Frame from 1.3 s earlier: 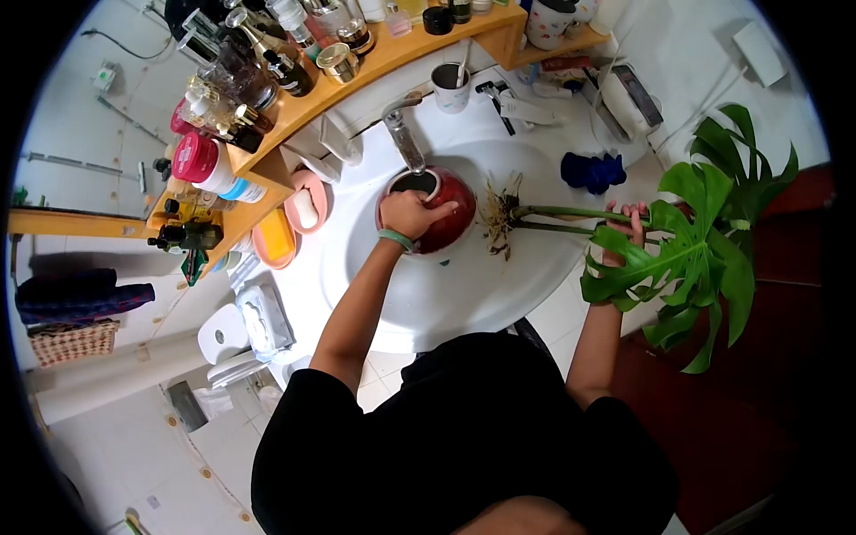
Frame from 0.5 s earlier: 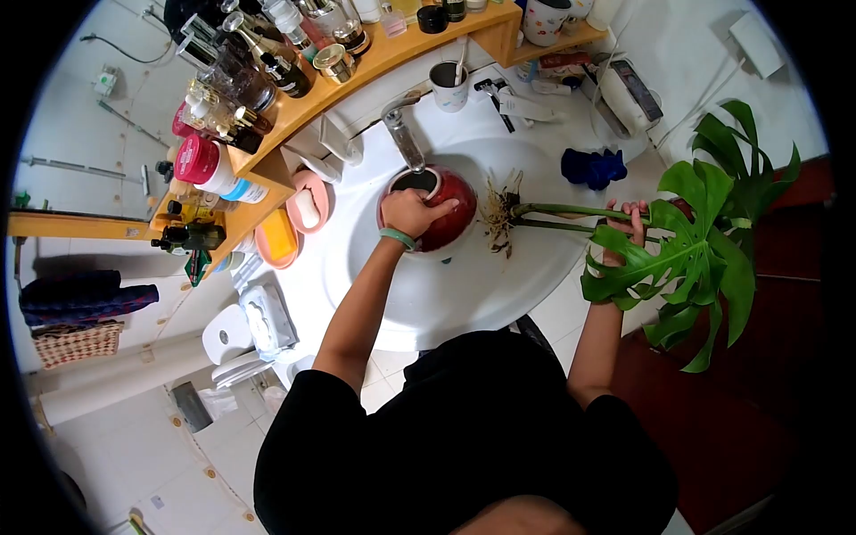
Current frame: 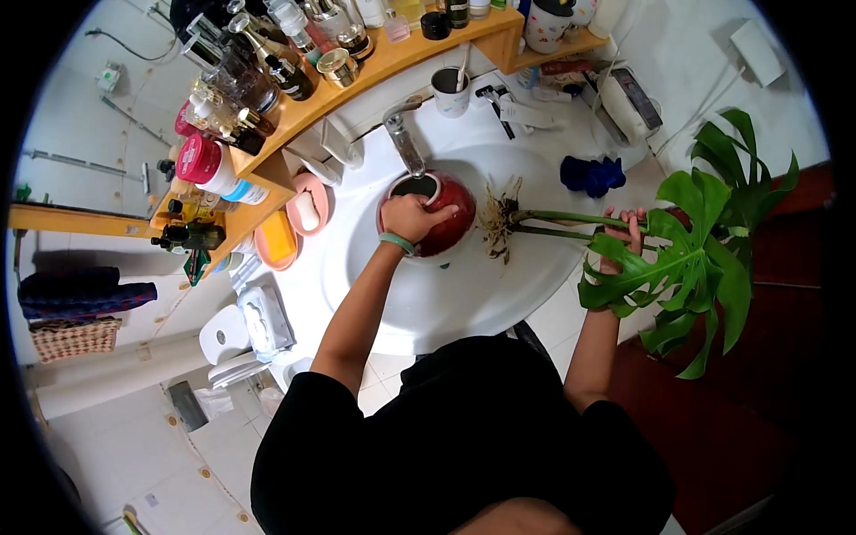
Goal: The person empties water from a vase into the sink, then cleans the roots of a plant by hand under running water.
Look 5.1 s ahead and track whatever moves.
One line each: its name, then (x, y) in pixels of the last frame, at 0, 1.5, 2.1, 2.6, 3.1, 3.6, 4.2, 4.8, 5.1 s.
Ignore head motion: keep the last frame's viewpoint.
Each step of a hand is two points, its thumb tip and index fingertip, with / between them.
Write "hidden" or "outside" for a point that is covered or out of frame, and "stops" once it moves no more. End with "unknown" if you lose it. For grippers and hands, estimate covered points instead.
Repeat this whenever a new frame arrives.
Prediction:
red ceramic vase: (432, 215) (430, 216) (431, 216) (429, 213) (431, 214) (430, 213) (436, 225) (383, 257) (321, 284)
monstera plant with roots: (655, 242) (656, 240) (656, 240) (654, 240) (647, 235) (653, 236) (652, 234) (641, 221) (633, 209)
left hand: (453, 210)/(425, 217) (454, 212)/(426, 216) (455, 211)/(425, 219) (453, 211)/(427, 214) (453, 211)/(428, 214) (454, 211)/(429, 213) (460, 234)/(432, 232) (397, 267)/(364, 271) (325, 289)/(300, 302)
right hand: (635, 218)/(639, 212) (635, 219)/(638, 209) (635, 219)/(639, 208) (634, 220)/(638, 210) (633, 218)/(635, 209) (632, 218)/(636, 209) (632, 217)/(637, 204) (626, 205)/(630, 193) (608, 188)/(614, 178)

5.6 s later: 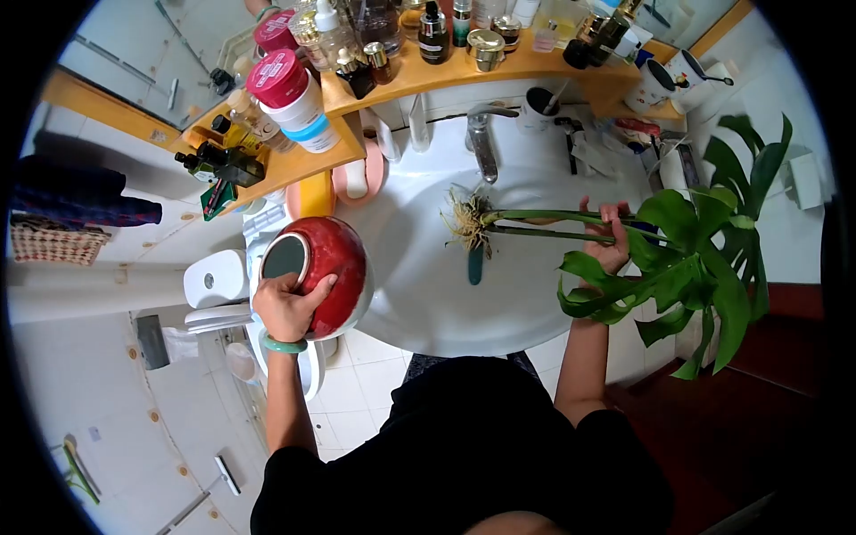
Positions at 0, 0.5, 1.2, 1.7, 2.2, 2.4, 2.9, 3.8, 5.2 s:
monstera plant with roots: (645, 245) (638, 224) (643, 218) (641, 213) (638, 204) (638, 201) (650, 229) (638, 283) (631, 268)
left hand: (328, 277)/(298, 295) (321, 269)/(293, 285) (337, 282)/(309, 301) (344, 287)/(316, 306) (346, 290)/(316, 293) (399, 294)/(378, 286) (501, 209)/(515, 209) (533, 213)/(536, 216) (526, 190)/(533, 198)
right hand: (615, 219)/(624, 203) (605, 209)/(613, 190) (616, 201)/(624, 183) (613, 196)/(619, 176) (610, 195)/(612, 164) (609, 198)/(611, 168) (621, 213)/(628, 192) (638, 269)/(633, 254) (611, 266)/(627, 249)

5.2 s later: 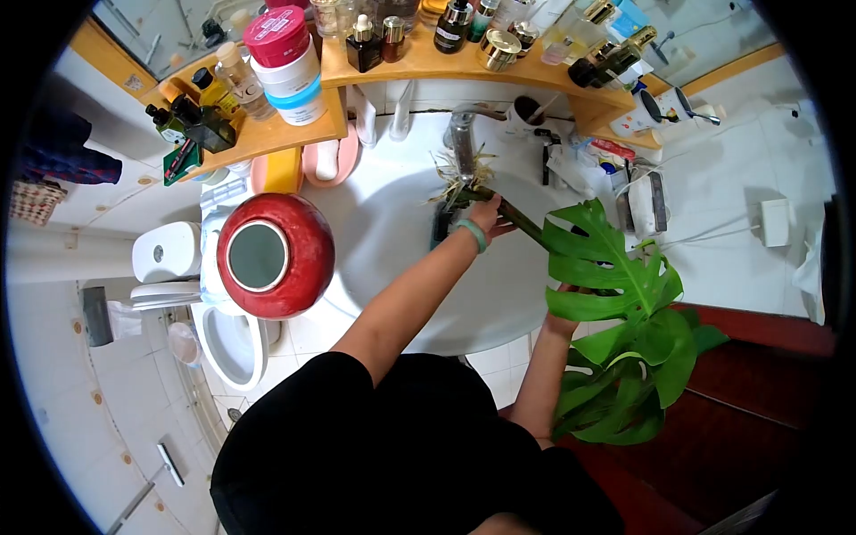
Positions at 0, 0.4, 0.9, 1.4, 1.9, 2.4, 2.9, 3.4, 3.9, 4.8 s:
monstera plant with roots: (595, 281) (605, 286) (598, 283) (600, 279) (597, 268) (594, 246) (601, 246) (624, 258) stops
left hand: (499, 194)/(504, 202) (506, 197)/(512, 205) (492, 209)/(497, 213) (438, 197)/(437, 198) (433, 194)/(429, 195) (401, 191)/(401, 190) (433, 205)/(430, 203) (449, 201)/(448, 197) (444, 195)/(443, 195) (445, 211)/(440, 208)
right hand: (577, 277)/(594, 262) (607, 282)/(611, 264) (592, 274)/(600, 263) (602, 267)/(601, 251) (604, 254)/(598, 234) (579, 233)/(583, 222) (607, 232)/(601, 216) (629, 241)/(624, 226) (623, 248)/(621, 231) (625, 248)/(623, 230)

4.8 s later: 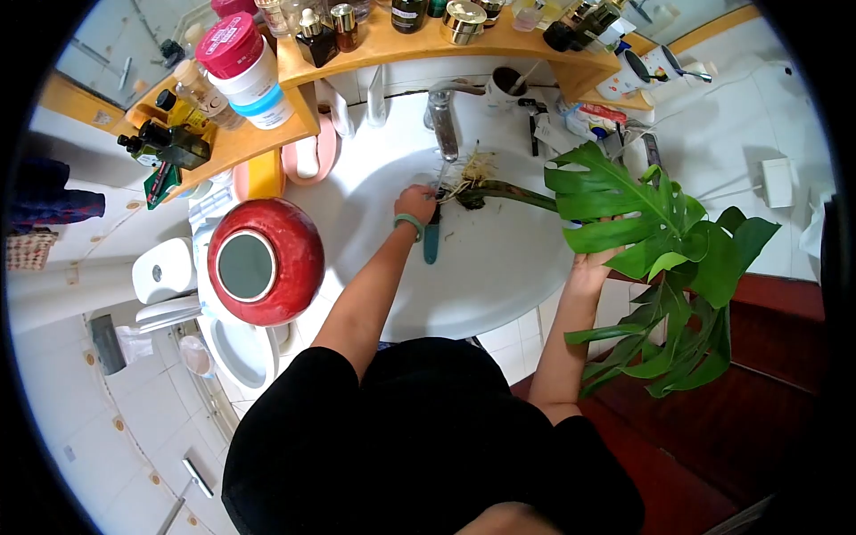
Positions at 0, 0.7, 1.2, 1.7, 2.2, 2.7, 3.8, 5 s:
monstera plant with roots: (618, 231) (616, 229) (616, 228) (615, 228) (615, 229) (615, 229) (614, 229) (591, 198)
left hand: (434, 194)/(430, 191) (435, 191)/(433, 188) (445, 185)/(442, 191) (436, 187)/(435, 189) (433, 190)/(438, 185) (430, 185)/(428, 179) (446, 202)/(443, 199) (452, 194)/(448, 184)
right hand: (623, 217)/(620, 197) (624, 219)/(612, 198) (624, 216)/(614, 195) (622, 215)/(614, 194) (622, 216)/(614, 195) (619, 215)/(612, 195) (622, 218)/(614, 197) (582, 185)/(570, 172)

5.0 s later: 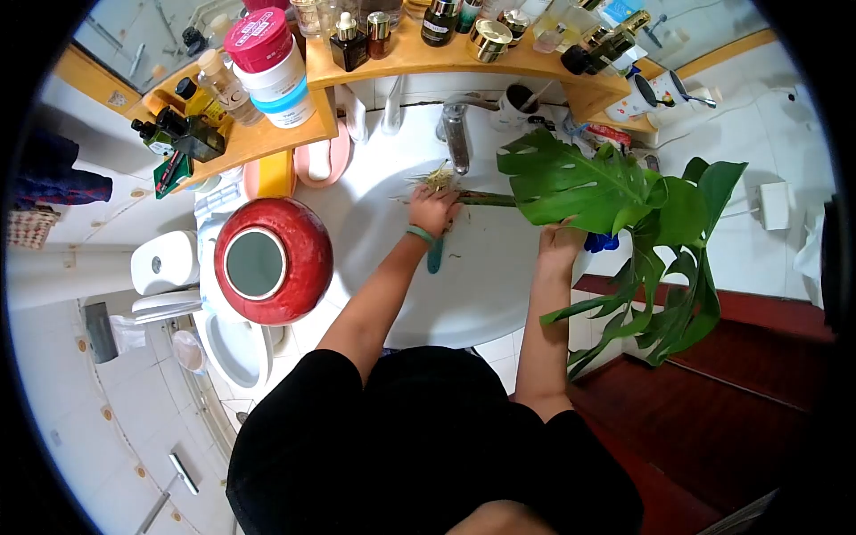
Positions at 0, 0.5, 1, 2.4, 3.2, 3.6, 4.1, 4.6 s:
monstera plant with roots: (595, 217) (589, 209) (589, 209) (580, 205) (586, 227) (595, 235) (585, 240) (587, 235)
left hand: (460, 206)/(457, 195) (450, 204)/(446, 195) (451, 202)/(456, 184) (449, 206)/(445, 197) (441, 199)/(449, 183) (451, 202)/(457, 188) (463, 201)/(466, 192) (449, 200)/(450, 188)
right hand: (588, 204)/(577, 191) (576, 194)/(574, 178) (577, 193)/(572, 176) (543, 203)/(539, 190) (567, 208)/(566, 196) (553, 204)/(550, 194) (543, 207)/(540, 202) (545, 205)/(540, 200)

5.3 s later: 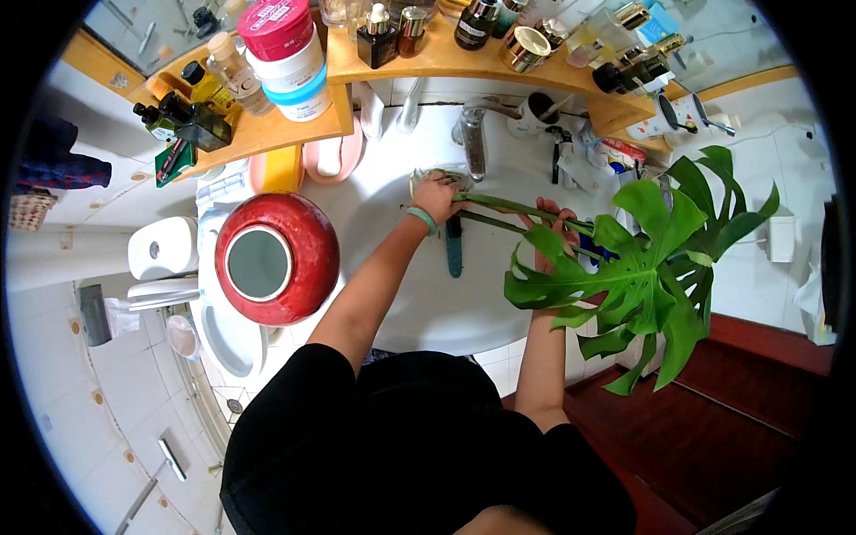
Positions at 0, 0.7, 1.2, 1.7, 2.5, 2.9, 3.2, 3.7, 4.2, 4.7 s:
monstera plant with roots: (601, 254) (602, 254) (602, 256) (594, 250) (590, 247) (596, 245) (598, 236) (600, 239) (598, 239) (591, 230)
left hand: (467, 201)/(459, 187) (470, 201)/(472, 183) (467, 201)/(471, 181) (479, 203)/(479, 194) (469, 218)/(470, 214) (460, 202)/(466, 192) (473, 214)/(476, 202) (474, 218)/(476, 209) (470, 217)/(476, 204) (458, 218)/(462, 206)
right hand: (563, 222)/(561, 217) (570, 226)/(572, 215) (565, 226)/(568, 215) (566, 234)/(563, 214) (562, 234)/(555, 211) (570, 235)/(562, 210) (586, 227)/(574, 204) (588, 227)/(573, 205) (580, 220)/(563, 195) (575, 210)/(558, 188)

